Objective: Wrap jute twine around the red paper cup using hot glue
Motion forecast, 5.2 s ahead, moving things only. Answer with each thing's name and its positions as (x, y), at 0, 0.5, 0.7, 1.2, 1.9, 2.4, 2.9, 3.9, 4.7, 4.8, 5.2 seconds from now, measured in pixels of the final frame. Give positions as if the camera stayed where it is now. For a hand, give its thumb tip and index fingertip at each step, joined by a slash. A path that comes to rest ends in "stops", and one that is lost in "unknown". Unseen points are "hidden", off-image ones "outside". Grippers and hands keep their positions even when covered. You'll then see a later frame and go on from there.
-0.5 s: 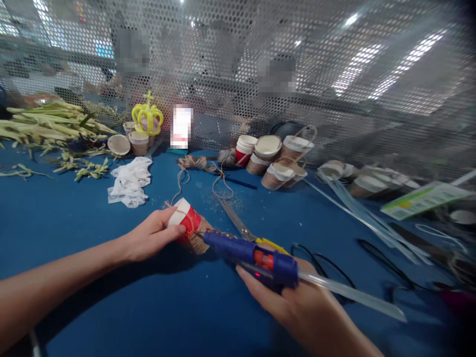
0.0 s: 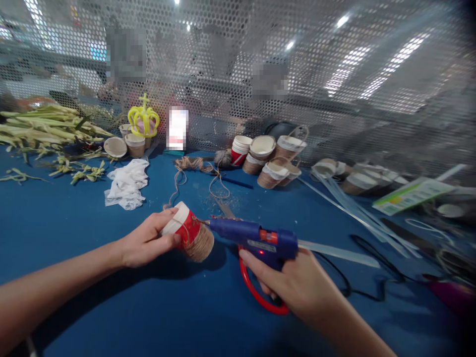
blue hot glue gun: (259, 241) (274, 196) (267, 207) (272, 214) (272, 214) (272, 214) (272, 214) (272, 214) (272, 214) (272, 214) (270, 210)
left hand: (182, 233)/(188, 244) (184, 233)/(189, 239) (184, 235)/(190, 240) (187, 235)/(189, 240) (189, 236)/(193, 238) (189, 239)/(197, 244) (188, 240)/(198, 243) (184, 232)/(194, 234) (192, 223)/(191, 226) stops
right hand: (238, 250)/(244, 261) (271, 202)/(272, 215) (267, 207)/(272, 218) (186, 227)/(189, 229) (210, 215)/(214, 218) (207, 218)/(211, 222) (204, 222)/(210, 226) (206, 226)/(200, 222) (187, 256)/(190, 218) (186, 258)/(189, 218) (240, 205)/(238, 193)

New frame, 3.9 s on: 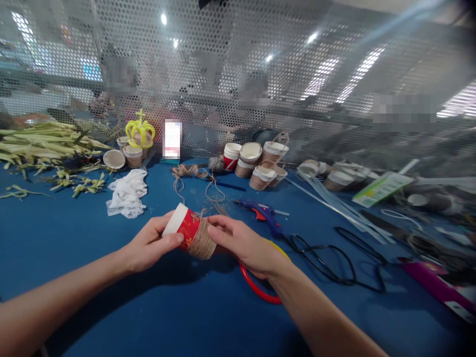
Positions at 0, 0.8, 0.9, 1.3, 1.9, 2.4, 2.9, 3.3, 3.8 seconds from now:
red paper cup partly wrapped in twine: (191, 232) (188, 235) (187, 236) (186, 234) (185, 231) (183, 233) stops
blue hot glue gun: (263, 212) (263, 212) (263, 212) (262, 209) (261, 207) (238, 229) (235, 247) (231, 251) (230, 251)
left hand: (186, 233)/(195, 235) (193, 225)/(192, 228) (193, 224)/(192, 230) (192, 222)/(192, 229) (190, 220)/(189, 233) (187, 217)/(187, 233) stops
right hand: (206, 226)/(199, 224) (190, 256)/(191, 221) (189, 259)/(189, 222) (234, 205)/(232, 195) (260, 212)/(262, 212) (226, 243)/(225, 247) (222, 256)/(224, 258) (223, 259)/(228, 266) (226, 258)/(227, 266)

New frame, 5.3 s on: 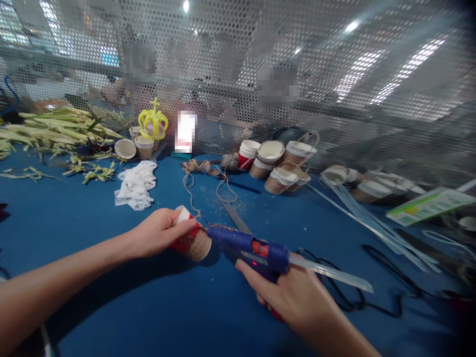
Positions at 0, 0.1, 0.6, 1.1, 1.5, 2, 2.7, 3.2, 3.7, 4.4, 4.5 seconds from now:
blue hot glue gun: (251, 249) (250, 245) (252, 246) (249, 256) (243, 267) (240, 271) (252, 242) (252, 251) (241, 272) (247, 262) (252, 254)
right hand: (237, 258)/(250, 279) (238, 259)/(251, 280) (239, 259)/(245, 272) (237, 266)/(240, 273) (239, 275)/(239, 285) (237, 274)/(237, 285) (240, 255)/(248, 270) (239, 264)/(245, 276) (238, 276)/(241, 291) (235, 268)/(240, 278) unknown

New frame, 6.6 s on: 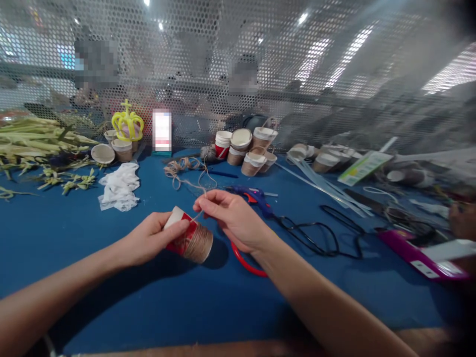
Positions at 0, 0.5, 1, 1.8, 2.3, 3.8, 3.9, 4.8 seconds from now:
red paper cup partly wrapped in twine: (190, 236) (183, 237) (190, 244) (192, 240) (193, 241) (185, 211) (184, 212) (177, 213)
left hand: (190, 222)/(183, 240) (189, 215)/(187, 232) (195, 225)/(190, 245) (191, 228)/(186, 248) (191, 231)/(183, 251) (186, 220)/(188, 209) (185, 222)/(188, 211) (179, 214)/(183, 207)
right hand: (197, 202)/(198, 204) (204, 202)/(206, 205) (201, 201)/(203, 205) (202, 204)/(203, 210) (198, 208)/(200, 215) (199, 200)/(192, 210) (197, 203)/(193, 210) (188, 229)/(191, 203)

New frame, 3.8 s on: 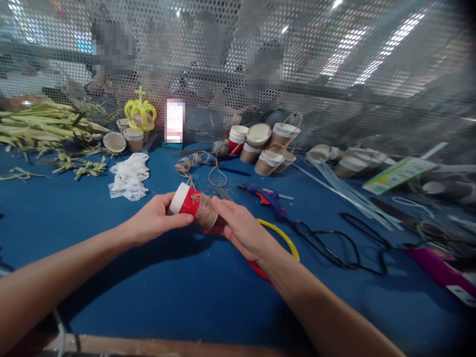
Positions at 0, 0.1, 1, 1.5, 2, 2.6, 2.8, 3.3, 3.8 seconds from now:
red paper cup partly wrapped in twine: (195, 206) (194, 207) (187, 208) (191, 217) (198, 232) (199, 231) (198, 232) (194, 235) (188, 220)
left hand: (195, 215)/(197, 204) (194, 217)/(198, 207) (190, 209)/(193, 202) (195, 210)/(196, 216) (203, 225)/(199, 233) (201, 226)/(201, 232) (203, 228)/(201, 234) (200, 221)/(194, 236) (191, 209)/(189, 224)
right hand: (211, 196)/(202, 206) (208, 199)/(203, 206) (197, 225)/(202, 199) (201, 218)/(196, 197) (205, 211)/(203, 206) (207, 209)/(203, 205) (207, 209)/(201, 205) (210, 202)/(200, 196) (267, 205)/(268, 202)

